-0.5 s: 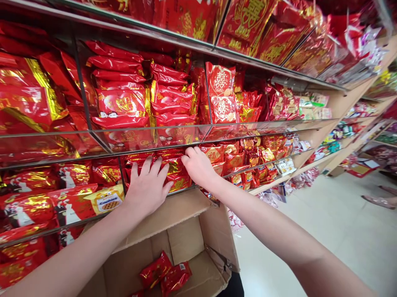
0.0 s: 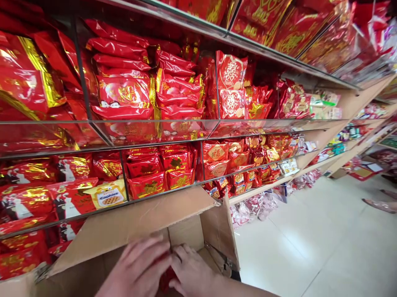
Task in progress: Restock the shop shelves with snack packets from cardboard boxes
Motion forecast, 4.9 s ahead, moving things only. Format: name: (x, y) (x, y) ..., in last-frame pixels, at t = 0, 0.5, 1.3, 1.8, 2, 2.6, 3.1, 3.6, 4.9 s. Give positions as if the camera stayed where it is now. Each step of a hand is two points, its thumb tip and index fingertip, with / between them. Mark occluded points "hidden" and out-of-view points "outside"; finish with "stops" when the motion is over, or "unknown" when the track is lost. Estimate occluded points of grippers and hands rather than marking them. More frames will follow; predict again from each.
red and gold snack packet: (166, 276) (154, 270) (174, 269) (170, 267) (187, 246) (144, 172) (140, 164) (144, 165) (144, 165)
left hand: (156, 264)/(172, 253) (150, 289)/(159, 276) (182, 277)/(182, 274) (161, 267)/(164, 261) (152, 281)/(157, 260) (171, 208)/(156, 186) (161, 199)/(149, 176) (160, 196)/(152, 171) (149, 262)/(147, 283)
right hand: (168, 284)/(168, 260) outside/(167, 266) (186, 253)/(190, 270) (181, 265)/(179, 266) (196, 245)/(190, 237) (150, 174)/(144, 166) (142, 165)/(139, 161) unknown

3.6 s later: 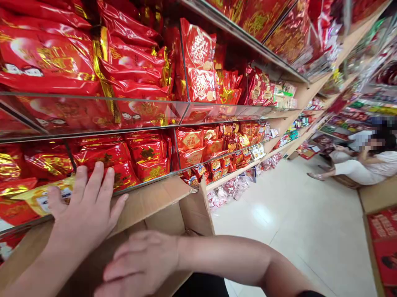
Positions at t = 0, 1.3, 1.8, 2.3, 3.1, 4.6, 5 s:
red and gold snack packet: hidden (136, 272) (141, 290) (159, 249) (149, 148) (168, 193) (167, 185)
left hand: (124, 194)/(110, 167) (114, 268)/(113, 290) unknown

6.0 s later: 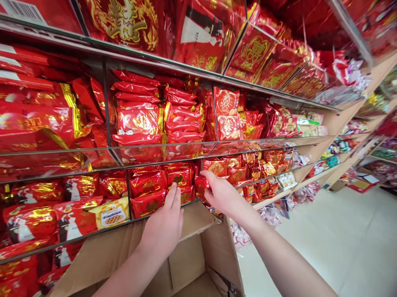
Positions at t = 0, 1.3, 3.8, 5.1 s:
red and gold snack packet: hidden hidden outside (182, 267)
left hand: (177, 207)/(179, 189) (178, 210)/(179, 188) outside (172, 263)/(173, 242)
right hand: (208, 187)/(199, 175) (201, 181)/(199, 181) outside (198, 255)/(199, 225)

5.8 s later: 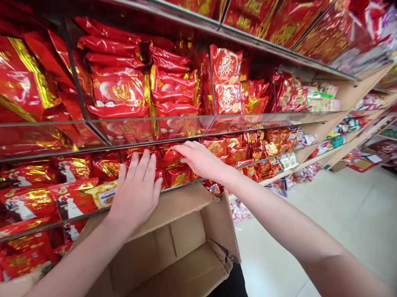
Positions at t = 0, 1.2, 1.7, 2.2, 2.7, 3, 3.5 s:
red and gold snack packet: (173, 156) (181, 157) (179, 163) (177, 160) (176, 161) (176, 164) (174, 161)
left hand: (160, 178)/(154, 157) (175, 174)/(177, 154) (176, 177)/(173, 155) (173, 177)/(169, 178) (173, 181)/(178, 163) (176, 188)/(172, 162) (163, 181)/(157, 158)
right hand: (183, 159)/(172, 150) (199, 168)/(193, 157) (196, 173)/(192, 160) (186, 160)/(186, 163) (182, 165)/(184, 168) (183, 184)/(179, 160) (184, 178)/(183, 162)

